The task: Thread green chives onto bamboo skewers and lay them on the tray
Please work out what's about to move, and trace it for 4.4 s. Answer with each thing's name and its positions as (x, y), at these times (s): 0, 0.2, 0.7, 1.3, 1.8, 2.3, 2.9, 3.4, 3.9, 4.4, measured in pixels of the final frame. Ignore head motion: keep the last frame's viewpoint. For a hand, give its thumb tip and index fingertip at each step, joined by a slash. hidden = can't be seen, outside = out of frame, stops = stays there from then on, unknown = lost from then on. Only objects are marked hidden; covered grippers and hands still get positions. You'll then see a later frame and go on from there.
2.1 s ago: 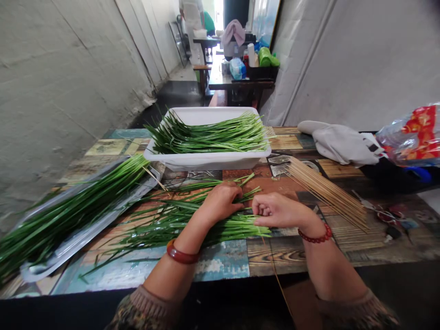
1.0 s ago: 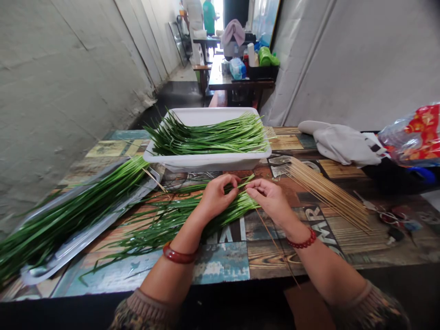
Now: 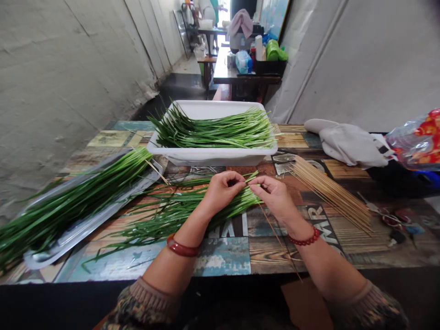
left hand: (244, 183)/(245, 185) (244, 183)/(246, 186) (243, 183)/(246, 185) (243, 183)/(246, 186) (243, 184)/(247, 187) (244, 185)/(247, 188) (245, 187)/(246, 191) (250, 192)/(250, 194) stops
right hand: (250, 187)/(249, 186) (251, 187)/(248, 186) (251, 187)/(248, 186) (251, 187)/(249, 186) (251, 186)/(248, 186) (251, 186)/(251, 185) (251, 187)/(252, 184) (261, 178)/(253, 180) stops

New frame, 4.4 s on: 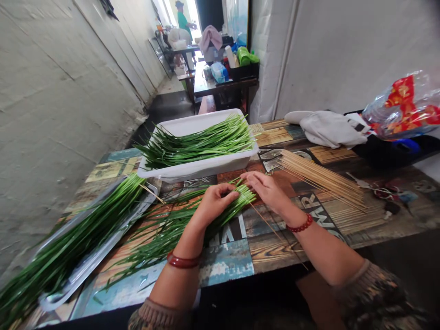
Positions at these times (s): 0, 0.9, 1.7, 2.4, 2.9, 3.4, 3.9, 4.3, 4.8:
bamboo skewer: (274, 231) (278, 262) (277, 259) (270, 234) stops
bunch of green chives: (192, 223) (196, 235) (197, 235) (194, 229) stops
left hand: (239, 194)/(239, 197) (233, 203)/(234, 200) (232, 205)/(233, 208) (233, 188)/(232, 191) (234, 189)/(235, 192) (235, 189)/(238, 190) stops
right hand: (246, 179)/(240, 183) (249, 218)/(253, 217) (247, 216)/(251, 215) (240, 193)/(239, 193) (241, 189)/(242, 189) (240, 189)/(241, 189) (240, 190)/(241, 190) (241, 190)/(242, 189) (241, 190)/(241, 186)

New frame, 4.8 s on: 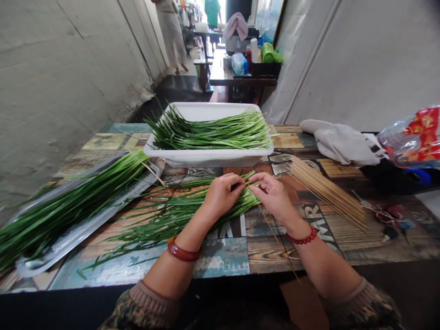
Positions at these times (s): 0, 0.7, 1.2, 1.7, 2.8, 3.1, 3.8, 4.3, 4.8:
bamboo skewer: (274, 235) (275, 231) (255, 200) (231, 236) (246, 265) (256, 259) (265, 280) (267, 255) (271, 257)
bunch of green chives: (195, 216) (196, 214) (199, 215) (171, 261) (193, 259) (171, 252) (201, 243) (205, 227) (211, 225)
left hand: (243, 185)/(245, 189) (249, 192)/(249, 193) (239, 175)/(232, 177) (236, 209)/(239, 187) (245, 246)/(249, 208) (225, 236)/(225, 215) (243, 231)/(246, 210) (243, 188)/(245, 187) (243, 186)/(243, 186)
right hand: (250, 187)/(249, 182) (258, 177)/(251, 177) (259, 184)/(252, 187) (266, 183)/(256, 189) (272, 204)/(263, 196) (262, 229)/(255, 215) (261, 226)/(257, 211) (254, 206)/(250, 200) (257, 205)/(253, 199)

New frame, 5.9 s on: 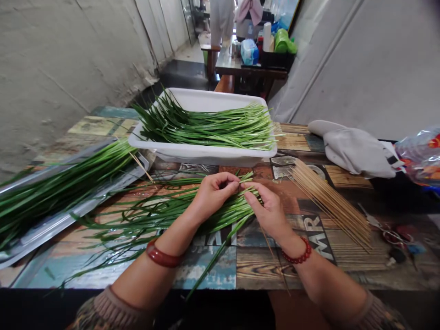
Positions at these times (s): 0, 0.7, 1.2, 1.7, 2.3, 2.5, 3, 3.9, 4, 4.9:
bamboo skewer: (266, 242) (268, 240) (269, 241) (270, 242) (270, 243) (270, 243) (270, 243) (269, 256) (270, 257) (267, 247)
left hand: (241, 184)/(241, 187) (240, 185)/(242, 188) (240, 185)/(241, 187) (241, 186)/(241, 187) (242, 188)/(239, 189) (241, 189)/(238, 191) (240, 188)/(240, 190) (229, 189)/(231, 188) (227, 188)/(229, 187) (234, 185)/(235, 187)
right hand: (247, 194)/(241, 187) (246, 195)/(239, 188) (246, 195)/(239, 189) (247, 195)/(239, 188) (246, 196)/(239, 191) (246, 196)/(242, 190) (247, 195)/(248, 184) (246, 197)/(247, 195) (246, 197)/(247, 195) (247, 195)/(242, 188)

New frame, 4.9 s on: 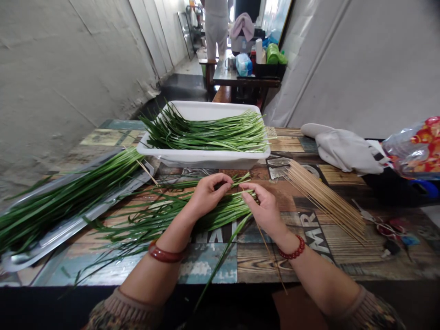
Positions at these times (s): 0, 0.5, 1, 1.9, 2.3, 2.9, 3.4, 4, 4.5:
bamboo skewer: (264, 240) (264, 239) (265, 239) (266, 239) (267, 239) (267, 240) (266, 240) (266, 240) (269, 250)
left hand: (232, 184)/(233, 187) (235, 188)/(238, 188) (235, 188)/(238, 189) (235, 188)/(238, 190) (235, 189)/(238, 191) (236, 189)/(238, 192) (237, 192)/(240, 193) (237, 191)/(241, 194) (238, 196)/(240, 199)

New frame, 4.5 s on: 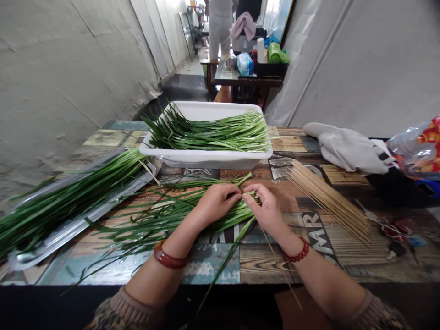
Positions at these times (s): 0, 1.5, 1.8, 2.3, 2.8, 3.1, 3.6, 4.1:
bamboo skewer: (272, 250) (272, 242) (270, 238) (270, 239) (271, 255) (269, 257) stops
single green chive: (192, 193) (193, 197) (193, 200) (191, 200) (191, 205) stops
left hand: (241, 196)/(242, 200) (236, 186)/(240, 185) (237, 188)/(239, 191) (234, 187)/(238, 188) (237, 195)/(237, 188) (238, 196)/(239, 191) stops
right hand: (245, 195)/(245, 192) (247, 194)/(245, 193) (246, 194)/(244, 191) (246, 194)/(244, 192) (252, 186)/(253, 186) (255, 186)/(257, 193) (256, 187)/(257, 192) (242, 193)/(245, 198)

